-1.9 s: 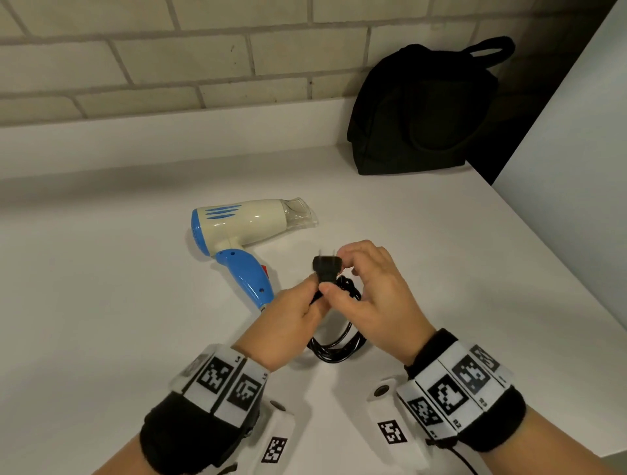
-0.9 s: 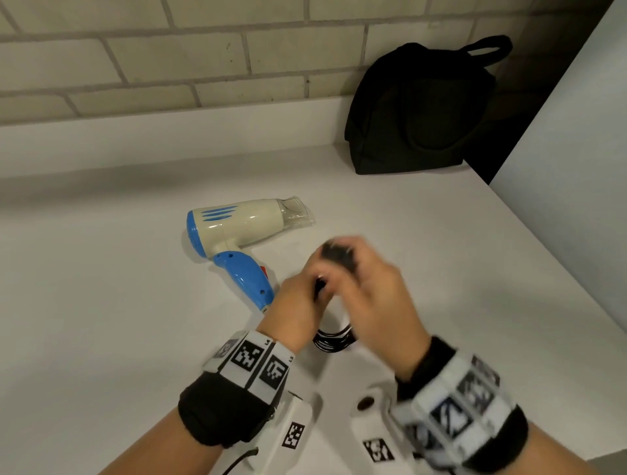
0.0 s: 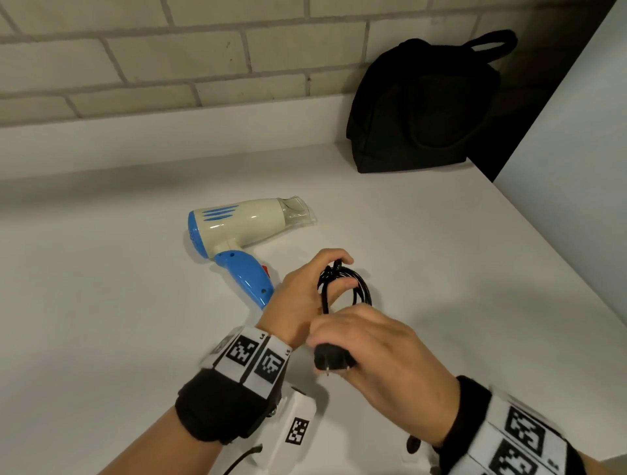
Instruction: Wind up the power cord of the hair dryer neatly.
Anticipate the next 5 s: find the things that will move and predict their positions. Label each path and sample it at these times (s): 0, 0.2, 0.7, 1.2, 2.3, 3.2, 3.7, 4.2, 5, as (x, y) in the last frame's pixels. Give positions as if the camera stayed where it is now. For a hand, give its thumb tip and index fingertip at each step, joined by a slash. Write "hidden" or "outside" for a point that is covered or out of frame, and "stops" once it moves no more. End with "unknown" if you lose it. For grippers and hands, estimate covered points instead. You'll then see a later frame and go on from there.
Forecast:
black power cord with plug: (345, 293) (344, 334) (347, 332) (321, 290) (311, 288) (311, 290) (305, 293) (315, 285) (345, 303)
left hand: (355, 283)/(359, 262) (353, 298)/(362, 300) (375, 309)/(367, 284) (338, 264)/(314, 245) (308, 259)/(299, 236) (306, 268)/(299, 243) (308, 268)/(320, 251) (312, 245)/(324, 222) (338, 269)/(352, 253)
right hand: (313, 355)/(303, 341) (337, 293)/(333, 271) (331, 243)/(328, 255) (339, 260)/(307, 301) (312, 297)/(312, 292) (316, 279)/(314, 279) (313, 288)/(318, 242) (328, 278)/(307, 274) (338, 230)/(345, 232)

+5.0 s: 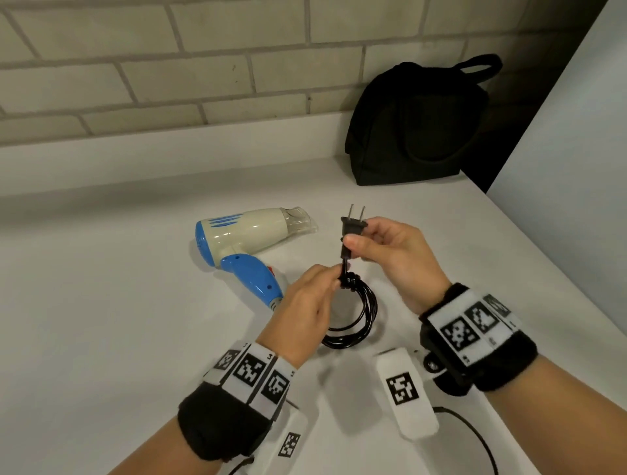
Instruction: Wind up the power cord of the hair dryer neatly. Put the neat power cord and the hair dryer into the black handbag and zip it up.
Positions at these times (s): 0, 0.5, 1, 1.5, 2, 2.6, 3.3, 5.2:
black power cord with plug: (349, 309) (331, 304) (321, 305) (310, 283) (309, 297) (321, 292) (300, 301) (273, 338)
left hand: (342, 276)/(354, 261) (322, 276)/(329, 262) (334, 286)/(323, 266) (313, 269)/(306, 255) (320, 287)/(320, 272) (318, 256)/(326, 255) (295, 292)/(295, 252) (291, 348)/(296, 327)
right hand: (341, 239)/(348, 241) (329, 258)/(315, 285) (329, 293)/(352, 281) (325, 286)/(340, 277) (316, 308)/(320, 292) (325, 285)/(323, 267) (315, 286)/(314, 272) (293, 331)/(296, 315)

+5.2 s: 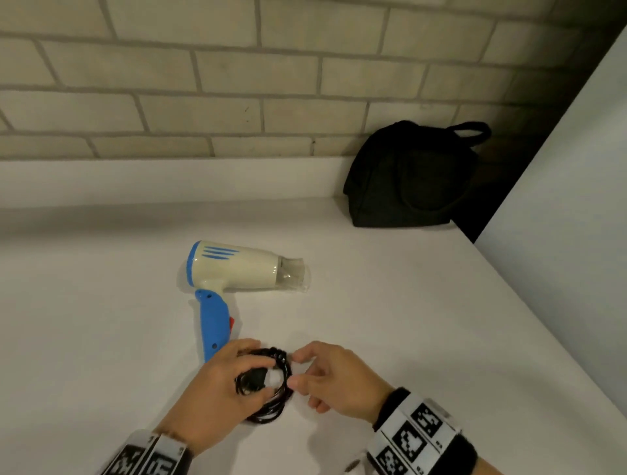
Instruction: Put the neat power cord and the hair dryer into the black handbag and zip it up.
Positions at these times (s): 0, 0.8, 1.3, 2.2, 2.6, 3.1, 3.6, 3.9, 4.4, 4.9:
black handbag: (409, 176) hidden hidden (393, 308) (393, 308) (409, 301) (392, 305) (398, 300) (407, 298) (400, 297)

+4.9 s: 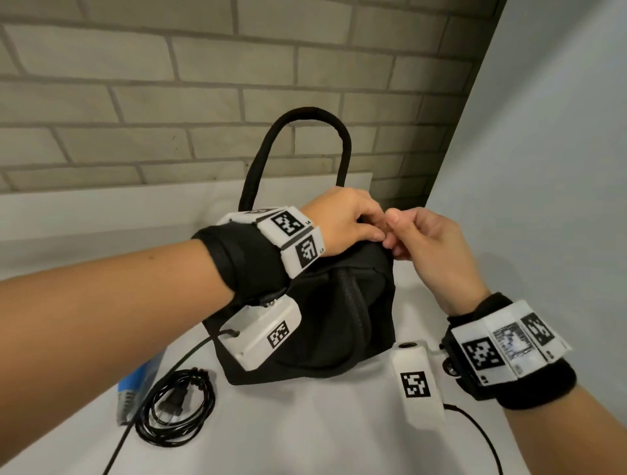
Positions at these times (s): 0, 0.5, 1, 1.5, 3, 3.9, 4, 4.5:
white and blue hair dryer: (136, 380) (136, 380) (136, 380) (136, 380) (136, 380) (157, 298) (152, 296) (151, 303)
black power cord with plug: (175, 407) (175, 407) (175, 407) (175, 407) (175, 407) (133, 377) (128, 375) (128, 388)
black handbag: (318, 304) (318, 299) (331, 298) (329, 307) (287, 281) stops
left hand: (384, 229)/(385, 226) (370, 220)/(374, 227) (229, 269)/(243, 278) (260, 275)/(280, 248) (151, 264)/(159, 240) (149, 355)/(163, 348) (142, 353)/(158, 345) (137, 344)/(155, 343)
right hand: (386, 208)/(386, 229) (381, 233)/(377, 251) (426, 238)/(406, 243) (375, 292)/(361, 263) unknown

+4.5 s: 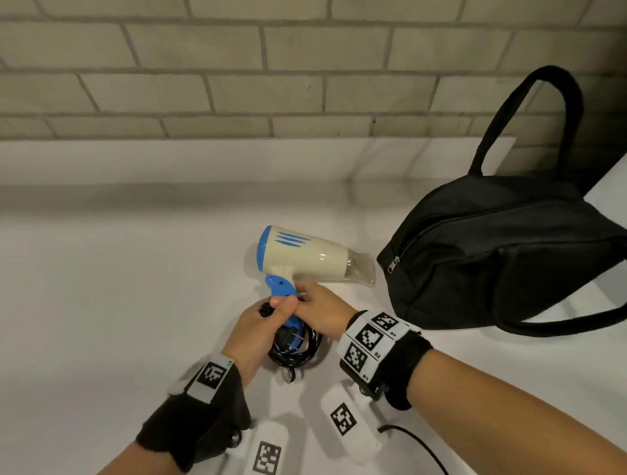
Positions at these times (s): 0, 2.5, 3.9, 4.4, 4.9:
white and blue hair dryer: (304, 259) (471, 256) hidden hidden hidden
black handbag: (493, 253) (493, 253) (490, 286) (462, 287) (487, 296)
left hand: (296, 296)/(300, 296) (464, 265)/(496, 227) (431, 233)/(422, 220) (361, 301)/(363, 300) (365, 276)/(366, 297)
right hand: (263, 301)/(276, 302) (470, 262)/(448, 258) (544, 238)/(537, 240) (600, 259)/(572, 229) (430, 316)/(390, 286)

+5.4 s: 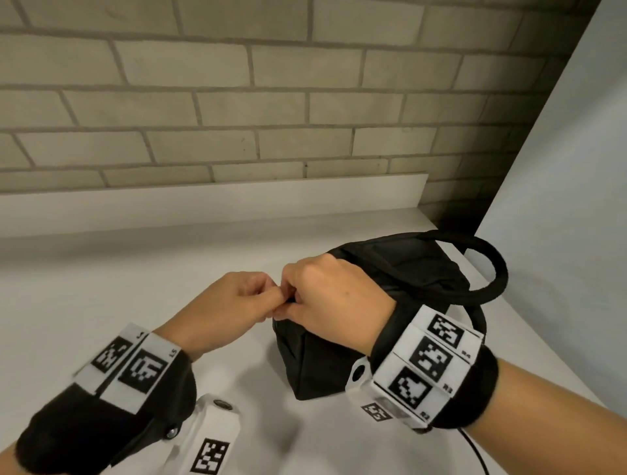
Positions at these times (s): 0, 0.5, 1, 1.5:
black handbag: (372, 309) (379, 309) (360, 301) (374, 288)
left hand: (291, 291)/(276, 313) (296, 318)/(297, 312) (290, 312)/(279, 314) (393, 312)/(394, 267)
right hand: (268, 303)/(281, 292) (289, 281)/(304, 288) (379, 225)/(392, 235) (406, 214)/(413, 227)

